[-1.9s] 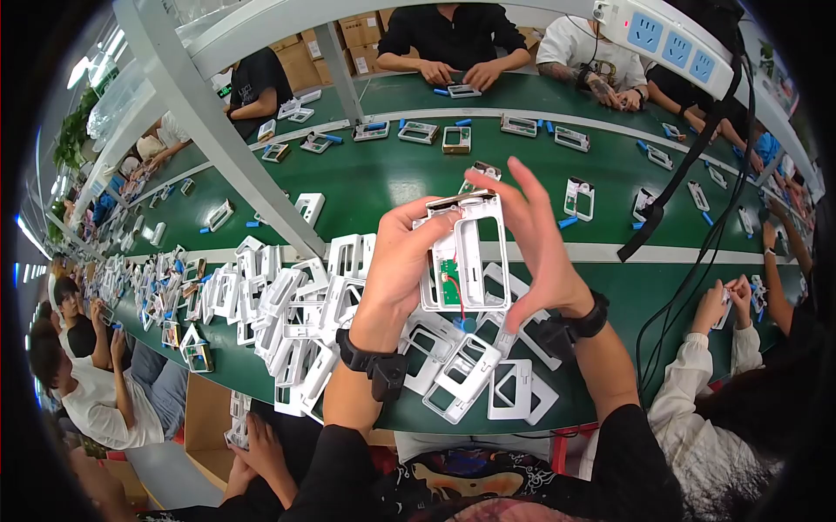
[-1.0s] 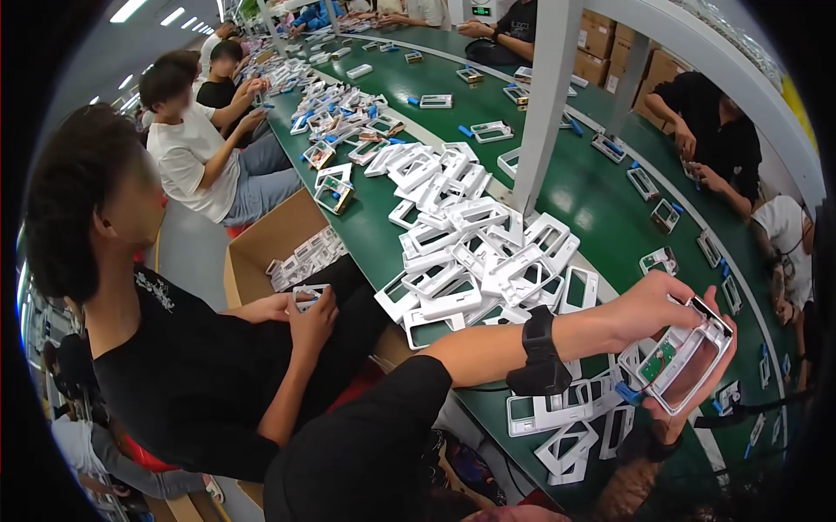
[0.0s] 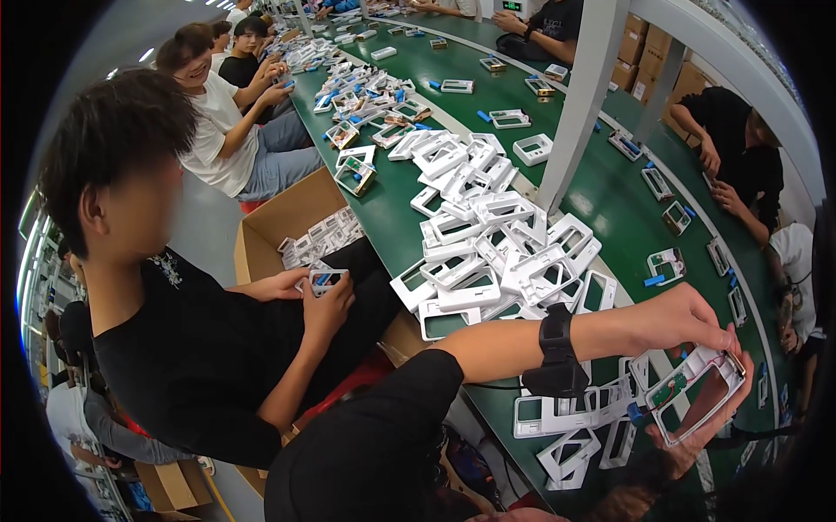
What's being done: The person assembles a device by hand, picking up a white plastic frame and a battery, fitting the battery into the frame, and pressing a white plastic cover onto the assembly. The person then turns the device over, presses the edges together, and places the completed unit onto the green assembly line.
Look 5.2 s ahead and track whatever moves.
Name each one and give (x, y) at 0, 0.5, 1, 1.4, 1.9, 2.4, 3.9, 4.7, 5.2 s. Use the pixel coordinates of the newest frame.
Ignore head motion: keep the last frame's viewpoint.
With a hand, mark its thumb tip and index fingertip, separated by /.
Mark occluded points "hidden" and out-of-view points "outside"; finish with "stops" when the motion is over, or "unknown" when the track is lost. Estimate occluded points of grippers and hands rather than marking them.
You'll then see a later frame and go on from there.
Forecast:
white plastic frame: (673, 378) (663, 388) (671, 377) (668, 371) (684, 374) (692, 377) (691, 363) (679, 343) (682, 354)
white cover with circuit board and gold end: (696, 394) (695, 402) (689, 400) (679, 398) (709, 396) (738, 393) (761, 385) (716, 383) (722, 376)
blue battery: (636, 415) (629, 408) (645, 426) (642, 420) (664, 419) (688, 421) (717, 364) (704, 348) (701, 350)
left hand: (725, 340)/(713, 356) (724, 344)/(715, 362) (716, 338)/(718, 352) (706, 339)/(706, 346) (712, 343)/(723, 326) (706, 370)/(720, 352) (708, 323)/(719, 328) (689, 306)/(704, 305) (699, 318)/(710, 320)
right hand: (724, 373)/(752, 348) (667, 417)/(744, 343) (634, 446)/(727, 334) (629, 429)/(720, 339) (654, 432)/(745, 340) (698, 429)/(769, 342) (733, 370)/(793, 379) (681, 402)/(746, 357) (687, 393)/(742, 347)

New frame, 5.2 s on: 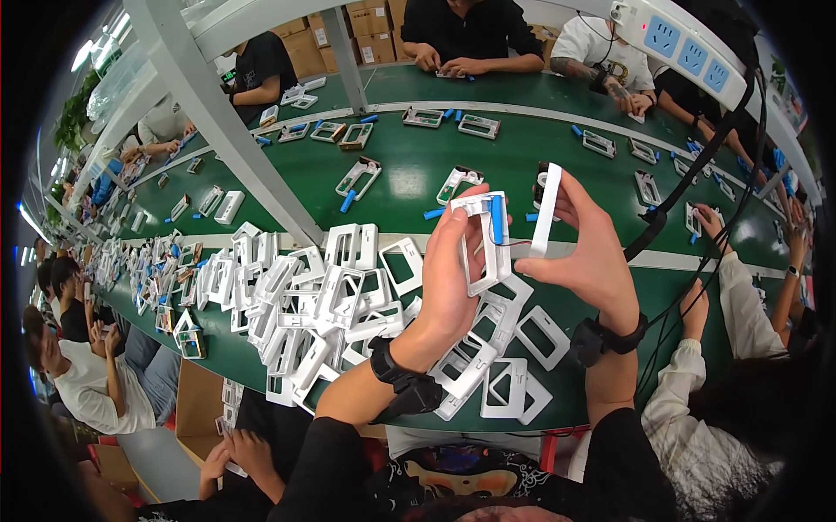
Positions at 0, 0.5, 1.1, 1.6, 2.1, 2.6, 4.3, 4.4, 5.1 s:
white plastic frame: (481, 243) (481, 244) (478, 242) (477, 240) (475, 234) (468, 231) (475, 241) stops
white cover with circuit board and gold end: (546, 213) (548, 217) (554, 226) (529, 261) (521, 272) (512, 263) (512, 268) (512, 268) (503, 267)
blue battery: (498, 219) (496, 222) (493, 218) (493, 216) (493, 213) (485, 207) (499, 222) (499, 223) (500, 210)
left hand: (456, 205)/(484, 187) (458, 203)/(485, 188) (504, 240)/(480, 186) (504, 238)/(475, 184) (502, 239)/(476, 178) (498, 233)/(470, 177) (503, 235)/(486, 190) (503, 235)/(487, 190) (500, 235)/(495, 196)
right hand: (522, 264)/(545, 169) (525, 265)/(550, 177) (534, 280)/(557, 166) (515, 304)/(520, 186) (516, 318)/(501, 206) (507, 314)/(499, 193) (517, 314)/(504, 199) (517, 314)/(503, 200) (519, 307)/(498, 205)

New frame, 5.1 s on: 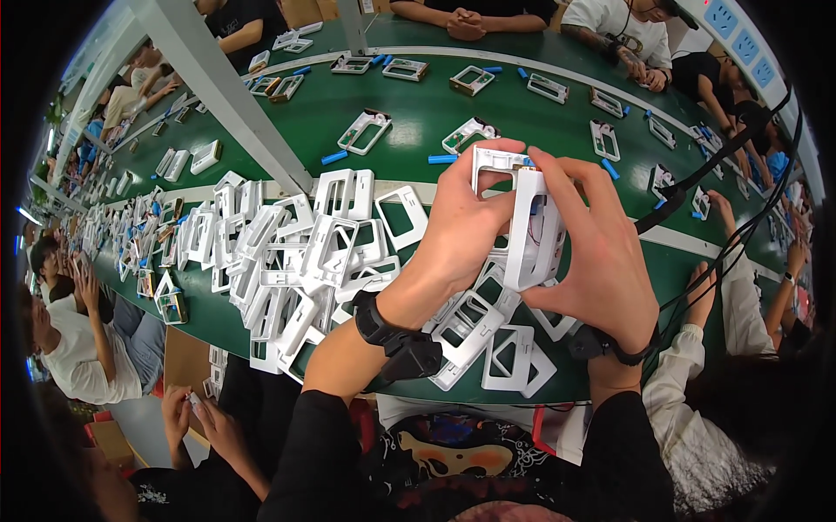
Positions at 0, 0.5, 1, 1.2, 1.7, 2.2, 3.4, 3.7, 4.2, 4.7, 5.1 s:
white plastic frame: (498, 196) (496, 199) (503, 203) (505, 205) (506, 205) (513, 206) (509, 201) stops
white cover with circuit board and gold end: (532, 230) (523, 239) (533, 241) (542, 226) (543, 228) (552, 227) (540, 216) (540, 213) stops
blue battery: (528, 164) (532, 187) (535, 211) (545, 206) (545, 206) (551, 209) (545, 201) stops
left hand: (527, 193)/(522, 147) (532, 198)/(527, 153) (534, 225)/(533, 158) (536, 223)/(532, 158) (536, 218)/(531, 160) (542, 240)/(527, 145) (553, 248)/(522, 128) (548, 245)/(519, 123) (548, 242)/(518, 124) (546, 238)/(520, 125) (543, 226)/(523, 132)
right hand: (542, 276)/(533, 158) (536, 278)/(524, 165) (541, 287)/(532, 165) (542, 280)/(546, 149) (541, 282)/(547, 150) (550, 282)/(552, 157) (537, 269)/(546, 151) (536, 263)/(550, 147) stops

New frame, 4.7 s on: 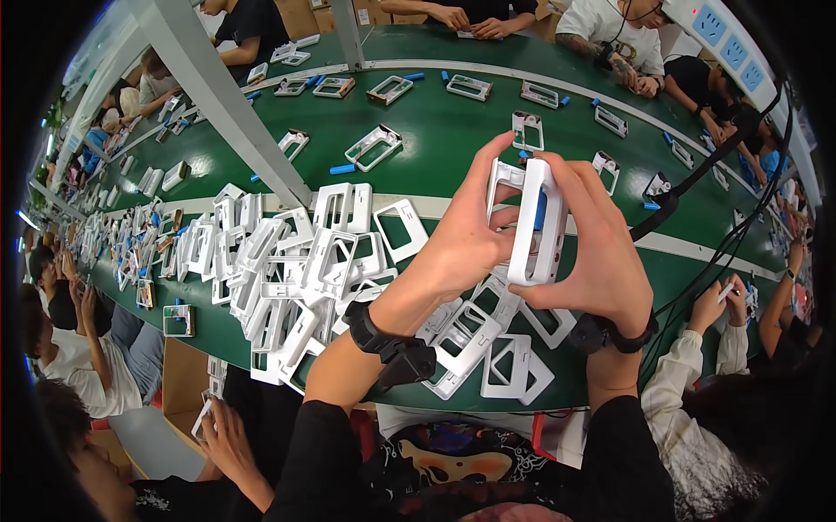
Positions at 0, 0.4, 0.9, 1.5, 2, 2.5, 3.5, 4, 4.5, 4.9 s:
white cover with circuit board and gold end: (538, 223) (535, 221) (535, 222) (535, 216) (531, 219) (524, 219) (523, 218) (514, 206) (500, 205) (519, 199)
left hand: (539, 249)/(512, 140) (536, 238)/(516, 146) (535, 242)/(520, 144) (535, 227)/(534, 157) (503, 175)/(532, 165) (495, 169)/(529, 158) (498, 166)/(532, 141) (519, 179)/(516, 150) (503, 178)/(502, 159) (513, 199)/(522, 163)
right hand: (530, 279)/(540, 156) (527, 277)/(538, 157) (529, 272)/(542, 153) (531, 267)/(537, 156) (527, 269)/(534, 159) (521, 267)/(526, 159) (524, 264)/(521, 154) (510, 254)/(508, 147) (490, 254)/(526, 145) (535, 229)/(551, 160)

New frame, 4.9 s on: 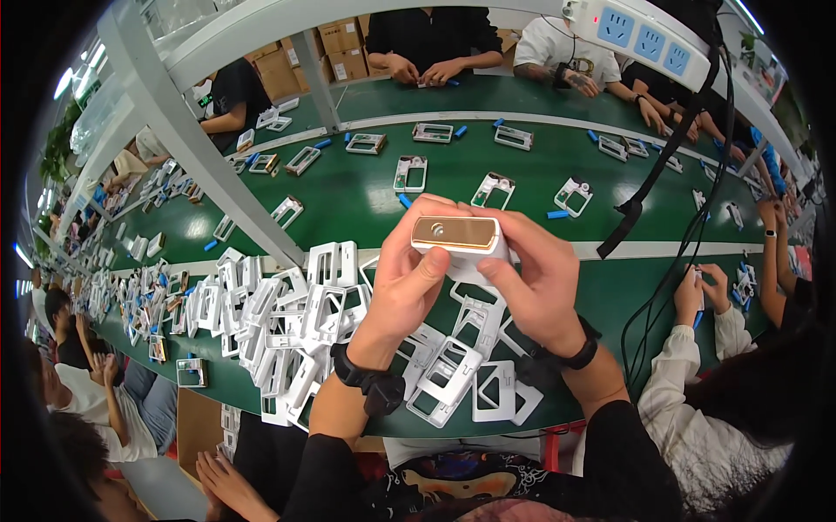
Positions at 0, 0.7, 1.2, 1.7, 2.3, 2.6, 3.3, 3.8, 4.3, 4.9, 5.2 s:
white plastic frame: (457, 248) (496, 262) (485, 225) (486, 238) (475, 236) (470, 225) (463, 237) (458, 238) (459, 251) (468, 246) (522, 270)
white cover with circuit board and gold end: (457, 241) (501, 261) (484, 222) (486, 231) (475, 231) (470, 220) (463, 231) (458, 232) (459, 244) (468, 241) (522, 265)
left hand: (444, 244)/(457, 211) (455, 240)/(463, 202) (433, 215)/(428, 181) (428, 213)/(430, 199) (425, 207)/(434, 201) (418, 200)/(424, 190) (412, 199)/(426, 202) (409, 195)/(429, 214) (416, 199)/(435, 220) (428, 206)/(441, 230) (489, 239)/(503, 262)
right hand: (479, 264)/(482, 203) (488, 241)/(486, 202) (495, 254)/(490, 204) (506, 239)/(498, 181) (489, 261)/(497, 191) (486, 243)/(481, 245) (492, 241)/(485, 209) (475, 265)/(471, 230) (468, 287)/(467, 241) (479, 271)/(478, 228) (580, 277)/(533, 255)

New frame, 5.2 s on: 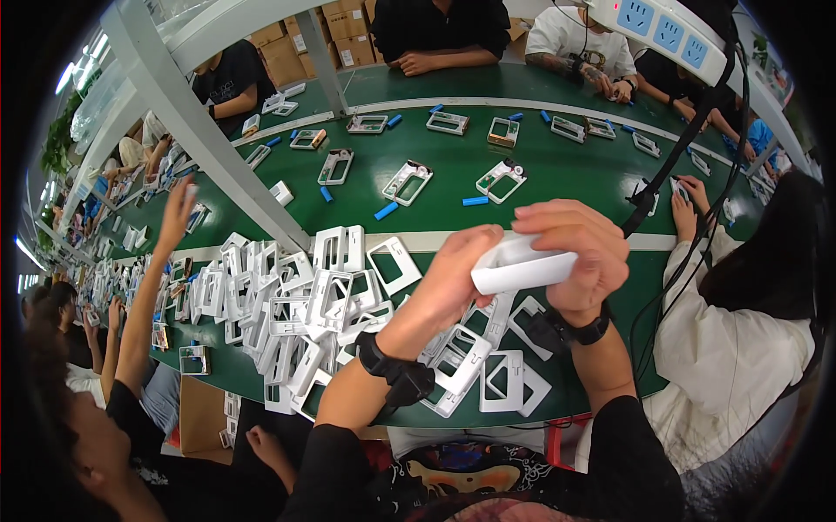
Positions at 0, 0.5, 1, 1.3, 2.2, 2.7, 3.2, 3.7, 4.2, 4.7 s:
white plastic frame: (522, 268) (509, 217) (369, 189) (371, 187) (301, 218) (301, 218) hidden hidden hidden hidden
white cover with circuit board and gold end: (522, 261) (509, 212) (368, 186) (371, 184) (300, 215) (300, 215) hidden hidden hidden hidden
white plastic frame: (393, 265) (393, 265) (393, 265) (393, 265) (407, 254) (421, 229) (354, 178) (338, 180) (331, 181) (327, 179)
white cover with circuit board and wired battery: (500, 180) (500, 180) (500, 180) (500, 180) (500, 180) (500, 180) (500, 180) (373, 188) (351, 192) (334, 197)
left hand: (493, 223)/(507, 248) (407, 179)/(410, 175) (245, 202)/(254, 193) unknown
right hand: (590, 270)/(539, 242) (538, 169)/(544, 196) (420, 184)/(428, 173) (419, 195)/(429, 185) (424, 275)/(410, 257) (448, 215)/(428, 211) (475, 156)/(479, 154) (452, 170)/(456, 158) (441, 172)/(442, 159) (433, 174)/(430, 157)

